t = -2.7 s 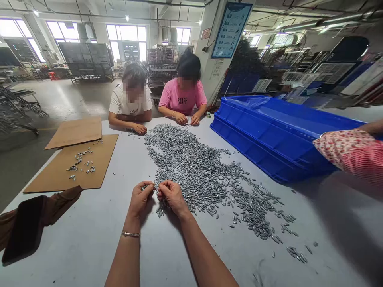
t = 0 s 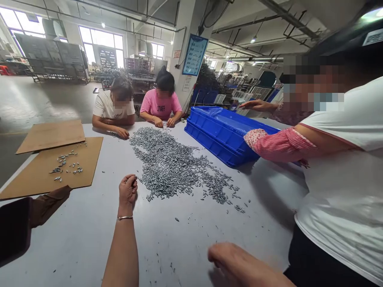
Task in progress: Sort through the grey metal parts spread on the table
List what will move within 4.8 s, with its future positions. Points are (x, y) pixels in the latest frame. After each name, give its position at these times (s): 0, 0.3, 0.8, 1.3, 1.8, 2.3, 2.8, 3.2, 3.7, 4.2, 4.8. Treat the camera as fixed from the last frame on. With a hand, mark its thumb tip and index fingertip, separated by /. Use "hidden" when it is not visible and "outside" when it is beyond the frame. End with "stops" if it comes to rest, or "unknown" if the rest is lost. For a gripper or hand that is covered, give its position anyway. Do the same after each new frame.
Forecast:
right hand: (197, 244)/(197, 247) (144, 188)/(144, 192) (140, 174)/(138, 176) (139, 175)/(137, 177) (139, 176)/(137, 178) (139, 175)/(138, 179) (139, 176)/(138, 179) (139, 175)/(137, 178) (137, 178)/(135, 180) stops

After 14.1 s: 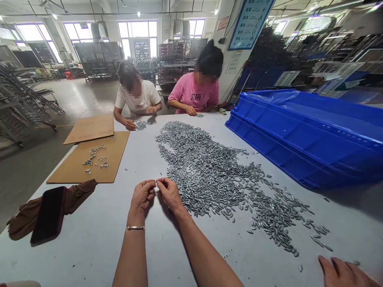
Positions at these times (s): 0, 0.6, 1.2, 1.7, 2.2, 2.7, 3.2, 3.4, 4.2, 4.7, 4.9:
left hand: (156, 183)/(154, 182) (160, 184)/(157, 183) (156, 183)/(154, 181) (154, 182)/(153, 180) (156, 183)/(153, 182) (156, 185)/(154, 183) (156, 184)/(153, 182) (157, 184)/(154, 183) (153, 180)/(152, 180) (142, 180)/(144, 173) (140, 179)/(143, 170)

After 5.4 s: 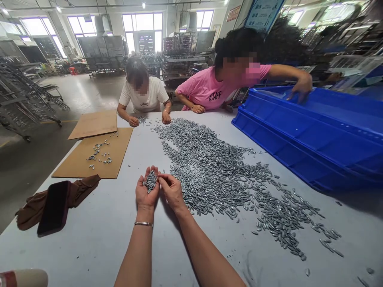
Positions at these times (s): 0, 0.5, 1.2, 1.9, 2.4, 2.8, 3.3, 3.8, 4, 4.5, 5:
handful of grey metal parts: (151, 181) (151, 180) (158, 184) (164, 184) (169, 180) (167, 181) (167, 181) (166, 182) (166, 185) (162, 185) (158, 181)
left hand: (145, 176)/(148, 168) (141, 172)/(150, 166) (134, 175)/(146, 163) (145, 177)/(154, 163) (145, 176)/(156, 169) (149, 178)/(158, 170) (150, 179)/(158, 171) (151, 179)/(159, 173) (153, 179)/(160, 173) (155, 179)/(159, 171) (148, 175)/(153, 167)
right hand: (160, 178)/(158, 176) (169, 172)/(163, 171) (169, 174)/(160, 171) (166, 174)/(161, 170) (176, 169)/(168, 165) (181, 167)/(169, 163) (183, 167)/(170, 164) (182, 169)/(168, 165) (181, 169)/(167, 164) (187, 171)/(176, 163) (179, 170)/(169, 169)

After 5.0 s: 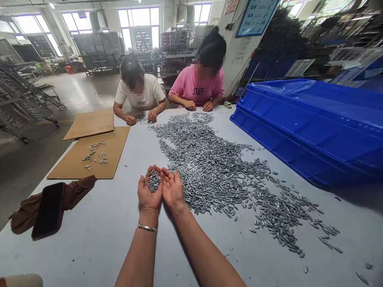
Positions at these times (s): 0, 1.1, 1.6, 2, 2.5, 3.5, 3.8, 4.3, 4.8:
handful of grey metal parts: (154, 181) (159, 185) (160, 184) (160, 183) (167, 179) (170, 178) stops
left hand: (144, 175)/(149, 167) (143, 173)/(153, 165) (138, 177)/(149, 162) (136, 172)/(141, 167) (163, 175)/(161, 174) (161, 175)/(159, 172) (162, 175)/(160, 173) (161, 175)/(160, 173) (159, 174)/(160, 173)
right hand: (175, 170)/(166, 169) (163, 175)/(156, 172) (163, 174)/(156, 171) (165, 173)/(158, 169) (173, 170)/(166, 166) (176, 169)/(170, 165) stops

